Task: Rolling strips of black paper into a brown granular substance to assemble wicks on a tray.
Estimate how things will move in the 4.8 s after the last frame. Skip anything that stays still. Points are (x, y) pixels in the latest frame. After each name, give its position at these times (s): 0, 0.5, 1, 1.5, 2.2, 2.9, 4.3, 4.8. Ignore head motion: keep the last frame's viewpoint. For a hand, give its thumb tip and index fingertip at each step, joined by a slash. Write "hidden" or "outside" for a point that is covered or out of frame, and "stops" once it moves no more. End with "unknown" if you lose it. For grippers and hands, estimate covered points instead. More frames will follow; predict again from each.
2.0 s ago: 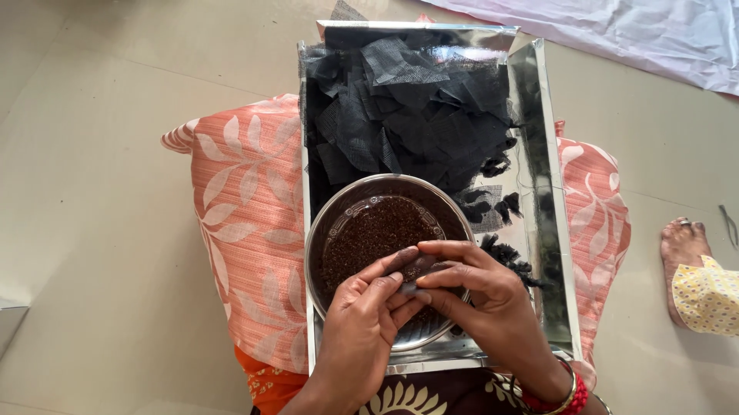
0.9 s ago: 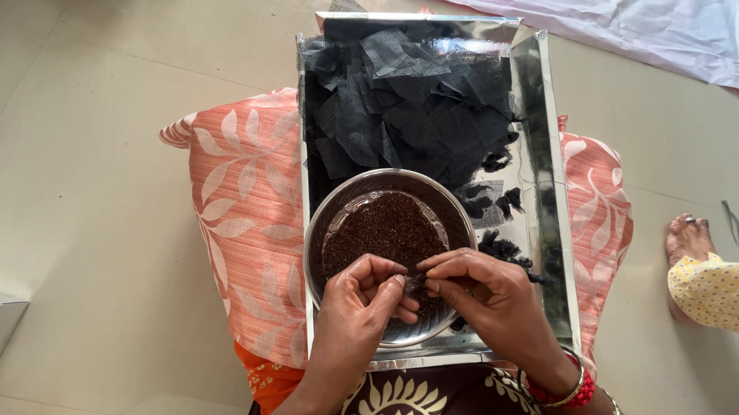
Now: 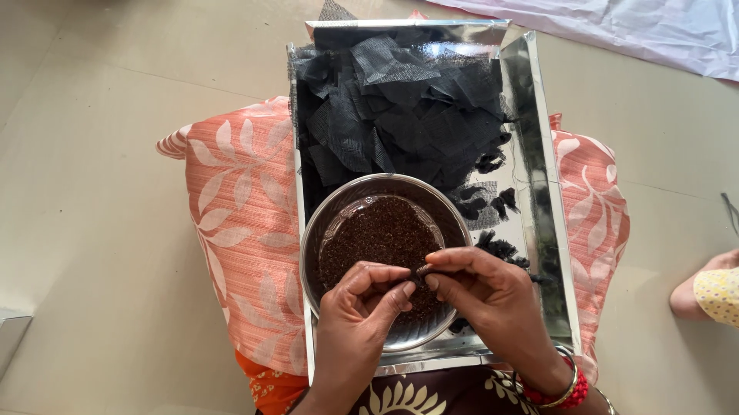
small black mesh wrapper: (420, 277) (424, 287) (428, 283) (432, 290) (436, 293) (435, 302) (449, 309) (441, 308)
left hand: (410, 289)/(411, 276) (417, 295)/(414, 284) (424, 297)/(420, 279) (425, 291)/(425, 273) (432, 305)/(434, 290) (428, 306)/(435, 300) (437, 319)/(444, 306) (433, 319)/(434, 310)
right hand: (436, 283)/(432, 265) (433, 290)/(431, 278) (441, 291)/(431, 275) (439, 297)/(428, 286) (446, 296)/(436, 288) (447, 312)/(441, 302) (452, 308)/(461, 325) (445, 316)/(449, 311)

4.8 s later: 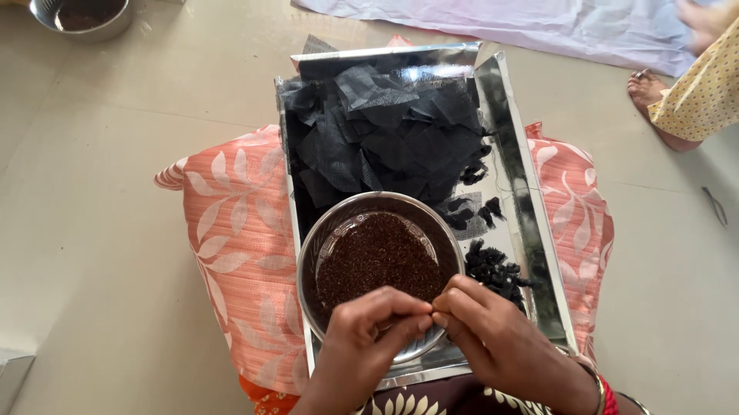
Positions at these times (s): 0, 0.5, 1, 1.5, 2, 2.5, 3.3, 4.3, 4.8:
small black mesh wrapper: (433, 314) (423, 310) (437, 320) (481, 257) hidden hidden hidden hidden hidden
small black mesh wrapper: (465, 214) (465, 214) (465, 214) (465, 214) (477, 197) (390, 279) (389, 291) (385, 277) (386, 282)
left hand: (425, 325)/(427, 316) (407, 304)/(419, 298) (433, 334)/(437, 327) (420, 295)/(423, 276) (409, 285)/(412, 269) (381, 271)/(392, 261) (385, 276)/(397, 268) (367, 273)/(388, 258) (368, 274)/(390, 261)
right hand: (436, 320)/(440, 316) (431, 318)/(438, 315) (439, 318)/(447, 323) (483, 268)/(484, 255) (493, 193)/(494, 179) (415, 271)/(411, 255) (420, 288)/(415, 278) (426, 307)/(424, 304) (426, 289)/(428, 280)

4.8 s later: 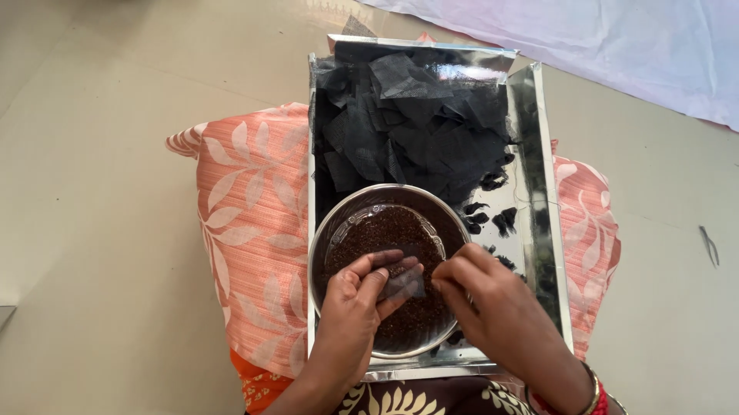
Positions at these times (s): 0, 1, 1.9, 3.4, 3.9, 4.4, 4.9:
small black mesh wrapper: (400, 277) (412, 281) (422, 277) (444, 290) (441, 292) (438, 296) (448, 296)
left hand: (381, 266)/(403, 256) (399, 271)/(420, 260) (428, 306)/(423, 258) (434, 296)/(429, 284) (431, 289)/(437, 284) (428, 294)/(436, 292) (443, 308)/(443, 298)
right hand: (438, 288)/(440, 280) (435, 298)/(425, 264) (449, 286)/(450, 283) (452, 296)/(441, 283) (452, 297)/(440, 285) (455, 308)/(439, 290) (455, 295)/(449, 296)

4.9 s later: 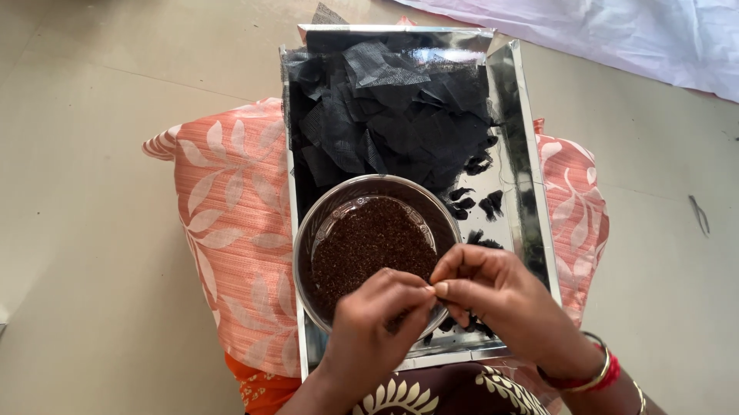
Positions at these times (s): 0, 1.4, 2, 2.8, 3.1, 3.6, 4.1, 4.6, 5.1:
small black mesh wrapper: (433, 290) (429, 304) (429, 296) (458, 297) hidden hidden hidden hidden hidden
small black mesh wrapper: hidden hidden hidden hidden hidden (455, 213) (404, 247) (369, 264) (377, 271)
left hand: (428, 303)/(427, 292) (422, 315)/(425, 308) (417, 300)/(421, 280) (435, 313)/(434, 288) (439, 304)/(438, 289) (431, 298)/(435, 284) (405, 262)/(406, 239) (367, 259)/(378, 248) (371, 261)/(386, 249)
right hand: (441, 288)/(436, 290) (451, 318)/(434, 295) (440, 306)/(439, 300) (464, 299)/(469, 298) (486, 267)/(487, 244) (461, 222)/(465, 223) (413, 290)/(413, 269) (415, 285)/(404, 266) (425, 290)/(413, 277)

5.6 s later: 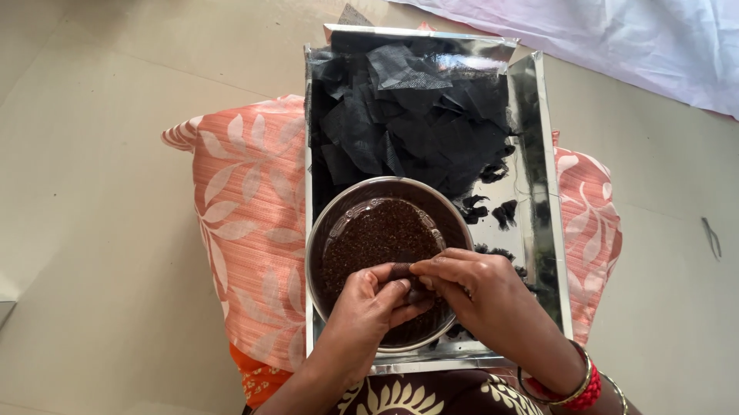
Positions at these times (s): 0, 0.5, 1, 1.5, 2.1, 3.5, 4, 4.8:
small black mesh wrapper: (408, 284) (407, 285) (408, 281) (407, 280) (410, 278) (408, 273) (417, 280) (423, 278)
left hand: (406, 278)/(425, 277) (404, 279)/(423, 278) (394, 273)/(414, 264) (391, 268)/(416, 267) (396, 269)/(419, 267) (396, 270)/(418, 269) (403, 280)/(421, 274) (417, 293)/(417, 279)
right hand: (431, 281)/(417, 268) (431, 282)/(418, 270) (439, 303)/(429, 270) (432, 296)/(423, 276) (445, 277)/(437, 260) (432, 287)/(423, 273) (436, 280)/(430, 270) (435, 285)/(428, 264)

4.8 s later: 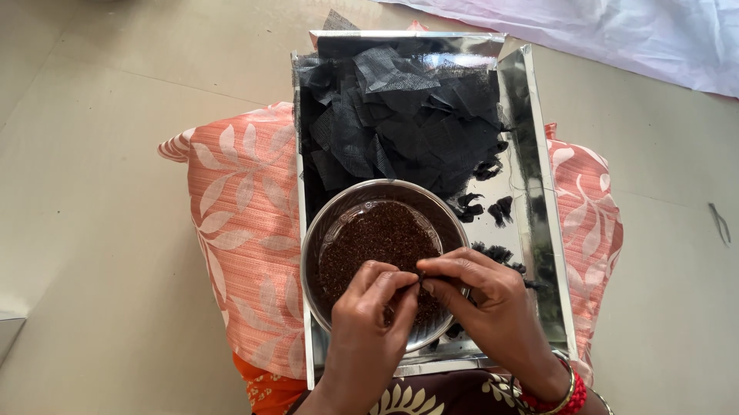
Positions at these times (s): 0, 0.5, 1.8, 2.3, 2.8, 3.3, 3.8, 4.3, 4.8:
small black mesh wrapper: (420, 279) (432, 280) (437, 295) (435, 295) (430, 300) (438, 297) (426, 313) (437, 319) (431, 317)
left hand: (414, 294)/(414, 280) (421, 293)/(419, 268) (426, 295)/(429, 280) (432, 300)/(434, 290) (424, 303)/(424, 290) (435, 314)/(437, 301) (420, 317)/(425, 309) (436, 336)/(431, 330) (423, 324)/(428, 316)
right hand: (432, 285)/(424, 265) (440, 285)/(432, 275) (442, 296)/(433, 291) (447, 298)/(437, 296) (445, 313)/(433, 294) (445, 298)/(437, 295) (443, 326)/(432, 309) (449, 313)/(453, 338) (441, 333)/(448, 331)

